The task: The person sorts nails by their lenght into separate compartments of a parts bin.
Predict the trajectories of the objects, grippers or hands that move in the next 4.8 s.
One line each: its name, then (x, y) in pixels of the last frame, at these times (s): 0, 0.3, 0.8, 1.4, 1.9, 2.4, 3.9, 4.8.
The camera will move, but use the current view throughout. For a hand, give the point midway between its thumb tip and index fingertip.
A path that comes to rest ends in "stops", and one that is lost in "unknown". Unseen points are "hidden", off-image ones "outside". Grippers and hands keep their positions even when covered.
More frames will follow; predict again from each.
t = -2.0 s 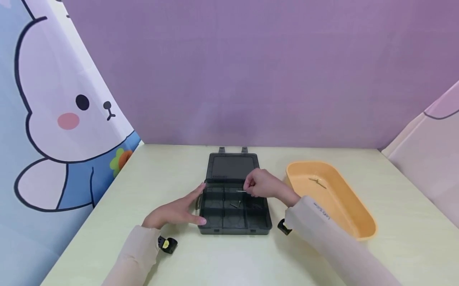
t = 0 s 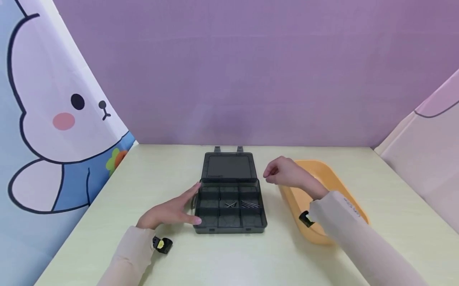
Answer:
short metal nail: (316, 182) (316, 182) (316, 182) hidden hidden (304, 186) (287, 172) (252, 177)
right hand: (265, 180) (279, 177) (298, 174) (310, 179) (310, 185) (308, 190) (287, 174) (254, 178)

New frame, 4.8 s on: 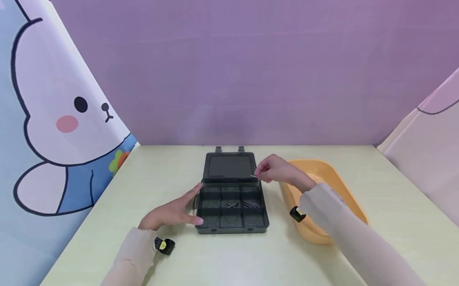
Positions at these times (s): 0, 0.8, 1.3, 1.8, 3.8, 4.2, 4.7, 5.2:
short metal nail: (254, 176) (234, 196) (236, 201) stops
right hand: (255, 177) (236, 193) (238, 192) (249, 185) (316, 177) (314, 182) stops

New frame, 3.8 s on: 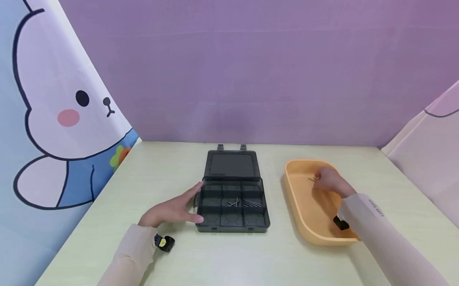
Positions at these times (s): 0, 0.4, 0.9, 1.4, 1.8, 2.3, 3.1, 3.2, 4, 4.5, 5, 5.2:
short metal nail: (312, 180) (312, 181) (312, 180) (310, 181) (309, 181) (303, 175) (285, 166) (281, 165) (248, 182) (238, 193) hidden hidden
right hand: (319, 181) (316, 185) (316, 187) (315, 185) (313, 182) (305, 173) (288, 165) (284, 165) (249, 180) (239, 189) stops

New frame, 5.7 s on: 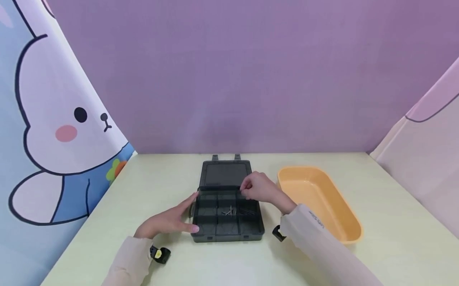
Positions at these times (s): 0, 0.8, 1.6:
right hand: (240, 193) (270, 174) (290, 155)

